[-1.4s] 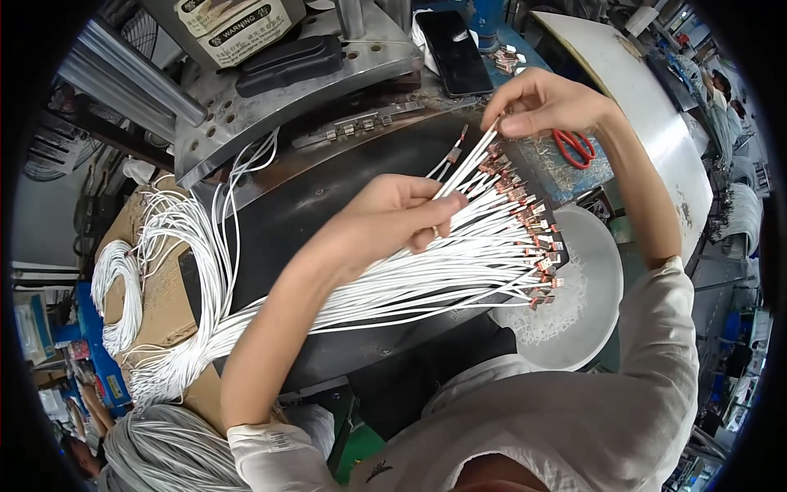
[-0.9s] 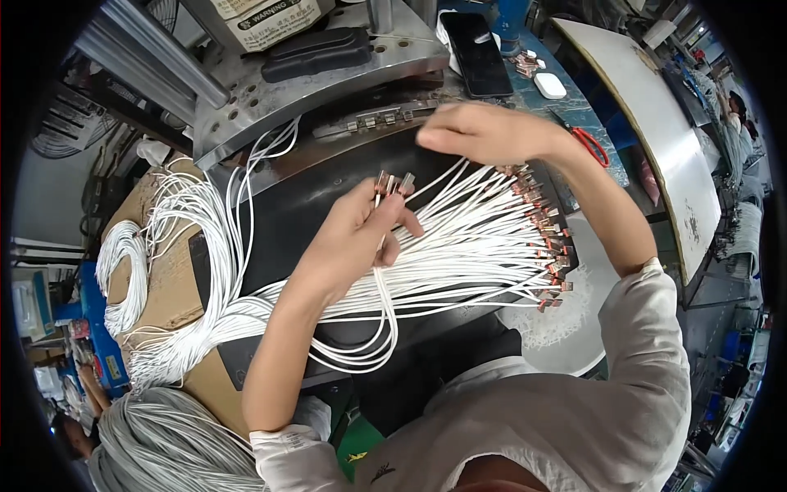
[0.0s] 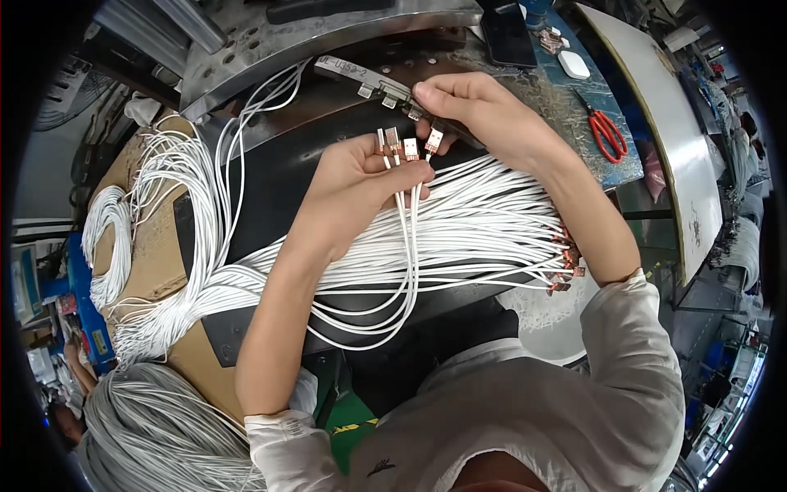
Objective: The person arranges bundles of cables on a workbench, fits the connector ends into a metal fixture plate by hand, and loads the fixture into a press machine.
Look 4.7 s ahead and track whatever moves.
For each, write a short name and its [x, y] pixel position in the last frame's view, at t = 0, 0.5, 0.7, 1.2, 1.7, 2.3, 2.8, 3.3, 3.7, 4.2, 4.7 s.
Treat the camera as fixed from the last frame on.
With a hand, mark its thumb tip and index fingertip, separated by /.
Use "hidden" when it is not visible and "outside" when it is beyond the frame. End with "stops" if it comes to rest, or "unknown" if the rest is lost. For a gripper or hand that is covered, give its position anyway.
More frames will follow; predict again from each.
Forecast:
metal fixture plate: [391, 90] [386, 107] [387, 110] [400, 117] [400, 128] [403, 125] [422, 115] [422, 115] [422, 115] [410, 116] [355, 14]
metal fixture plate: hidden hidden hidden hidden hidden [316, 13] [329, 26] [338, 36] [406, 72] [419, 75] [419, 75]
bunch of four white cables: [409, 240] [415, 241] [416, 240] [426, 242] [429, 243] [435, 240] [451, 204] [451, 204] [451, 204] [437, 196] [361, 125]
bunch of four white cables: [242, 121] [242, 121] [242, 121] [242, 121] [242, 121] [242, 121] [235, 119] [246, 127] [184, 160] [184, 160] hidden
left hand: [430, 167]/[424, 159] [426, 156]/[419, 159] [425, 152]/[419, 160] [423, 148]/[421, 177] [407, 126]/[419, 178] [413, 121]/[427, 180] [341, 71]/[328, 56] [350, 89]/[346, 82] [166, 175]/[153, 161] [482, 214]/[457, 176] [405, 72]/[380, 81]
right hand: [416, 89]/[414, 120] [414, 105]/[405, 123] [415, 114]/[406, 122] [424, 149]/[404, 115] [430, 147]/[410, 120] [426, 145]/[410, 121] [379, 17]/[376, 4] [394, 6]/outside [462, 61]/[463, 47] [487, 102]/[479, 85] [392, 6]/outside

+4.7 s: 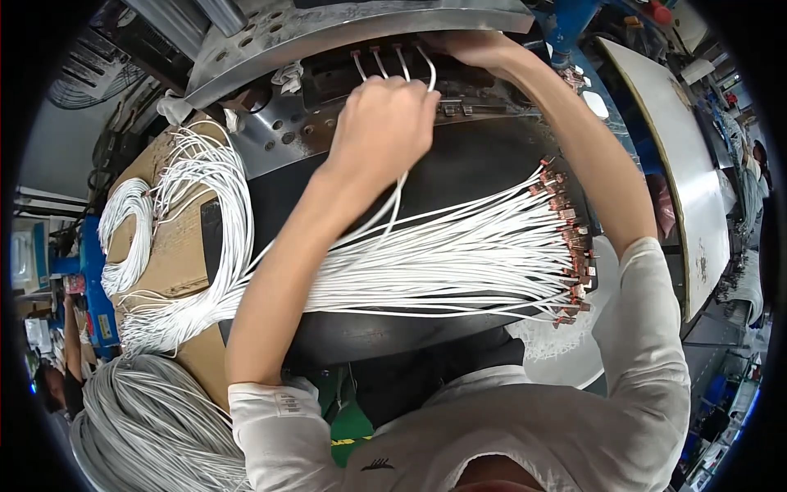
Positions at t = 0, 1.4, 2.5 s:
bunch of four white cables: [393, 154] [376, 145] [376, 145]
left hand: [440, 108]/[416, 114] [333, 358]/[340, 343] [372, 217]/[388, 189]
right hand: [429, 38]/[424, 25] [537, 313]/[514, 298] [446, 184]/[430, 137]

